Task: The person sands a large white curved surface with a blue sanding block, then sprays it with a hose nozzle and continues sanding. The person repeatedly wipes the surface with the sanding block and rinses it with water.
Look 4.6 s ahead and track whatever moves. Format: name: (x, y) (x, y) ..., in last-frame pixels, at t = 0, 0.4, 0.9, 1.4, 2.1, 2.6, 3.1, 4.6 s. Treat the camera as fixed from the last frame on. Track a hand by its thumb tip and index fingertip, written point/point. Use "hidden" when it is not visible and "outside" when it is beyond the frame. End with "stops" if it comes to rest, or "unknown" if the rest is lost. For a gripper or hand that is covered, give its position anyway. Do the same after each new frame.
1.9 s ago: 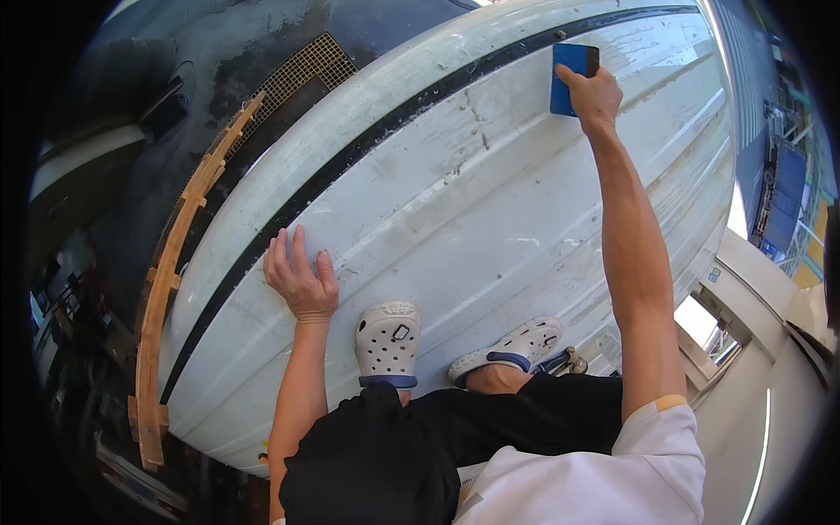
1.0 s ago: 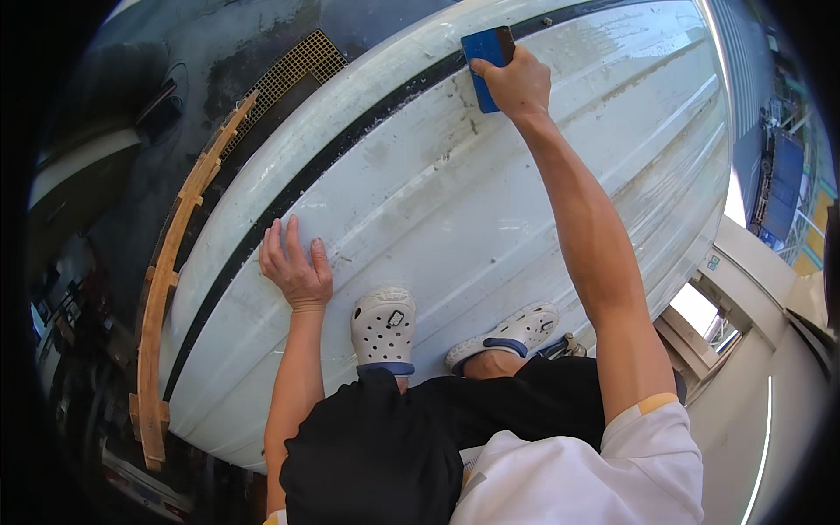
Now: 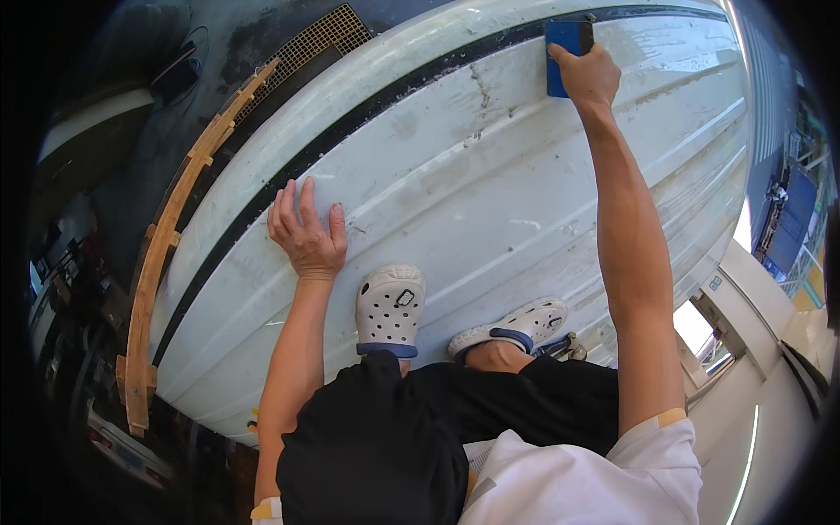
blue sanding block (scraper with brown edge): (568, 56) (568, 54) (484, 58) (556, 51) (510, 33) (495, 36) (431, 85) (415, 104)
left hand: (333, 206)/(310, 179) (335, 205)/(312, 178) (331, 207)/(306, 182) (333, 210)/(308, 184) (331, 210)/(307, 185) (333, 201)/(308, 178) (334, 203)/(308, 180) (360, 165)/(336, 127)
right hand: (540, 46)/(562, 53) (548, 43)/(576, 50) (471, 52)/(503, 50) (536, 44)/(562, 50) (488, 31)/(524, 25) (493, 49)/(504, 32) (436, 94)/(443, 75) (433, 115)/(424, 90)

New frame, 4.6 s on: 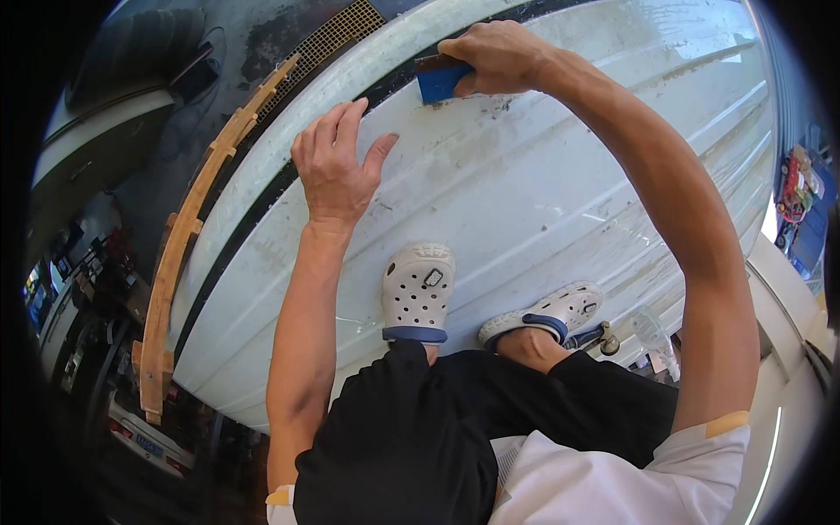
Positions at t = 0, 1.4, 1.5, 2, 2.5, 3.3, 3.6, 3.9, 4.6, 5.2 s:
blue sanding block (scraper with brown edge): (444, 77) (401, 68) (411, 81) (406, 64) (459, 32) (491, 78) (479, 65) (459, 26) (483, 43) (487, 87)
left hand: (387, 138)/(362, 99) (383, 81)/(379, 62) (405, 101)/(398, 81) (404, 78)/(393, 64) (444, 45)/(434, 39) (478, 98)/(467, 80) (475, 76)/(459, 62) (459, 39)/(449, 23) (462, 61)/(452, 57) (479, 104)/(465, 93)
right hand: (463, 88)/(452, 64) (416, 76)/(419, 66) (432, 89)/(429, 74) (416, 54)/(417, 46) (483, 19)/(486, 16) (501, 81)/(492, 66) (497, 62)/(496, 45) (478, 25)/(476, 13) (501, 47)/(494, 32) (500, 82)/(502, 67)

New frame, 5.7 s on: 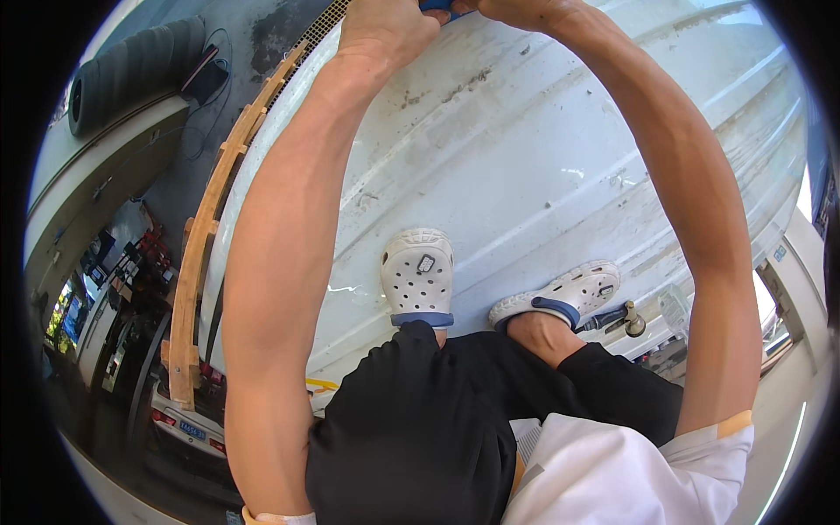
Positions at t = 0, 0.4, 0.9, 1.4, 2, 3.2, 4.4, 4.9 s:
blue sanding block (scraper with brown edge): (437, 5) (440, 14) (464, 32) (456, 47) (489, 110) (402, 184) (390, 196) (401, 191)
left hand: (445, 22)/(432, 7) (440, 33)/(421, 23) (464, 51)/(445, 44) (440, 69)/(433, 54) (460, 102)/(463, 93) (385, 199)/(354, 153) (396, 177)/(398, 194) (406, 169)/(409, 188)
right hand: (466, 13)/(462, 0) (451, 25)/(452, 4) (470, 37)/(457, 15) (467, 58)/(477, 42) (480, 119)/(506, 126) (433, 205)/(423, 185) (417, 223)/(407, 186) (429, 217)/(419, 178)

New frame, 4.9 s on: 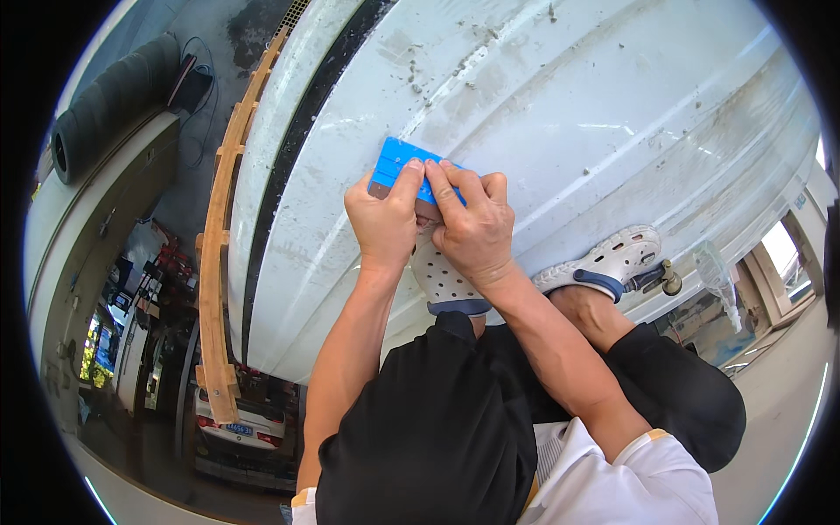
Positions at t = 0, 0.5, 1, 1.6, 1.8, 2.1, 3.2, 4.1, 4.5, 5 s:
blue sanding block (scraper with brown edge): (417, 177) (431, 130) (455, 100) (433, 166) (434, 156) (436, 175) (442, 165) (462, 138) (473, 106) (487, 86)
left hand: (420, 153)/(427, 174) (436, 113)/(439, 139) (458, 103)/(457, 125) (440, 153)/(441, 174) (441, 147)/(441, 170) (445, 165)/(447, 186) (454, 155)/(454, 177) (477, 130)/(476, 150) (485, 101)/(486, 122) (498, 80)/(499, 103)
right hand: (453, 200)/(436, 160) (465, 161)/(451, 119) (481, 154)/(471, 108) (463, 200)/(452, 156) (465, 194)/(455, 150) (464, 213)/(455, 168) (468, 200)/(465, 154) (488, 178)/(486, 129) (489, 151)/(495, 108) (495, 139)/(508, 100)

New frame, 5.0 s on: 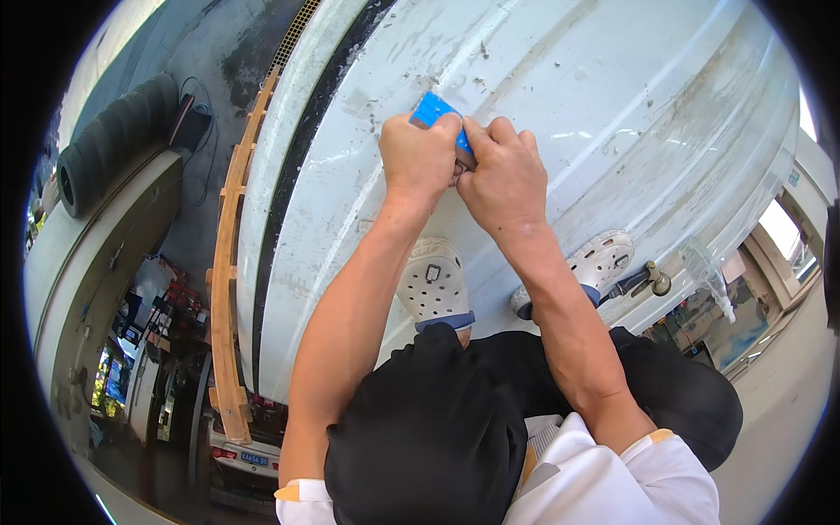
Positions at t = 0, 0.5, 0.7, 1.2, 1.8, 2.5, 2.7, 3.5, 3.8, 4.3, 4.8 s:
blue sanding block (scraper with brown edge): (442, 123) outside (457, 6) (407, 108) (325, 111) (449, 108) (468, 123) (483, 88) (422, 82) (536, 89) (534, 107)
pump sprayer bottle with green and black handle: hidden hidden hidden (610, 395) (610, 395) (610, 395) (610, 395) (576, 384) (582, 373) (592, 380) (653, 359)
left hand: (450, 118)/(452, 138) outside outside/(425, 1) (381, 75)/(375, 89) (291, 93)/(295, 108) (462, 84)/(415, 91) (485, 94)/(439, 104) (512, 64)/(468, 65) (446, 51)/(407, 61) (571, 71)/(520, 61) (572, 91)/(516, 81)
right hand: (456, 169)/(463, 133) (498, 31)/(490, 2) (510, 55)/outside (703, 321)/(708, 300) (618, 268)/(644, 280) (614, 262)/(641, 276) (609, 309)/(626, 311) (565, 401)/(557, 401) (571, 392)/(564, 390) (590, 402)/(584, 403) (650, 382)/(643, 383)

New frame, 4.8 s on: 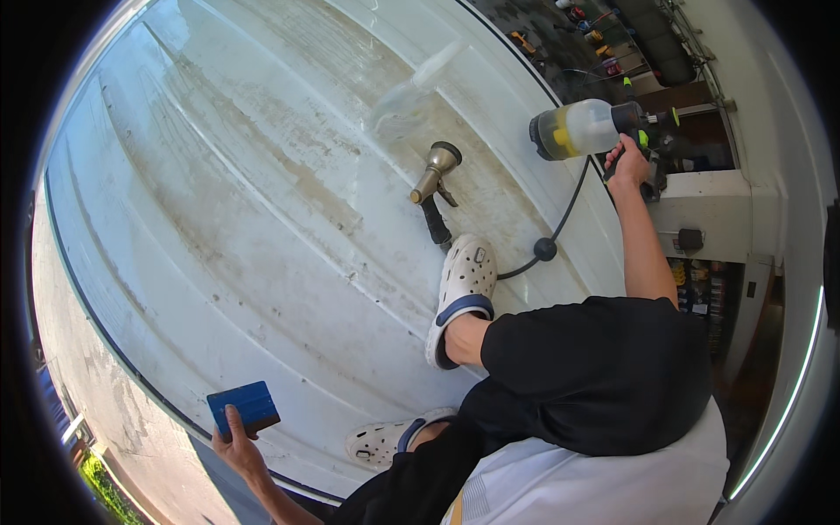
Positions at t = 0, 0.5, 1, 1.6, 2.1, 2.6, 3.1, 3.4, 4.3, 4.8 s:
blue sanding block (scraper with brown edge): (243, 411) (258, 451) (275, 430) (310, 412) (302, 419) (267, 441) (269, 425) (269, 424) (290, 442) (314, 416)
metal hose spray nozzle: (433, 177) (433, 177) (433, 177) (441, 156) (386, 213) (285, 425) (288, 432) (293, 431) (289, 430) (277, 411)
pump sprayer bottle with green and black handle: (584, 129) (554, 114) (541, 119) stops
left hand: (223, 407)/(235, 413) (238, 449)/(253, 454) (255, 434)/(270, 438) (296, 406)/(308, 401) (287, 415)/(301, 411) (251, 444)/(252, 432) (254, 428)/(251, 417) (256, 425)/(253, 416) (278, 439)/(278, 433) (299, 406)/(293, 408)
right hand: (620, 133)/(619, 146) (584, 114)/(585, 123) (461, 231)/(474, 181) (445, 169)/(449, 142) (429, 208)/(433, 198) (321, 390)/(299, 371) (328, 400)/(321, 381) (332, 401)/(324, 380) (328, 395)/(315, 381) (311, 381)/(300, 366)

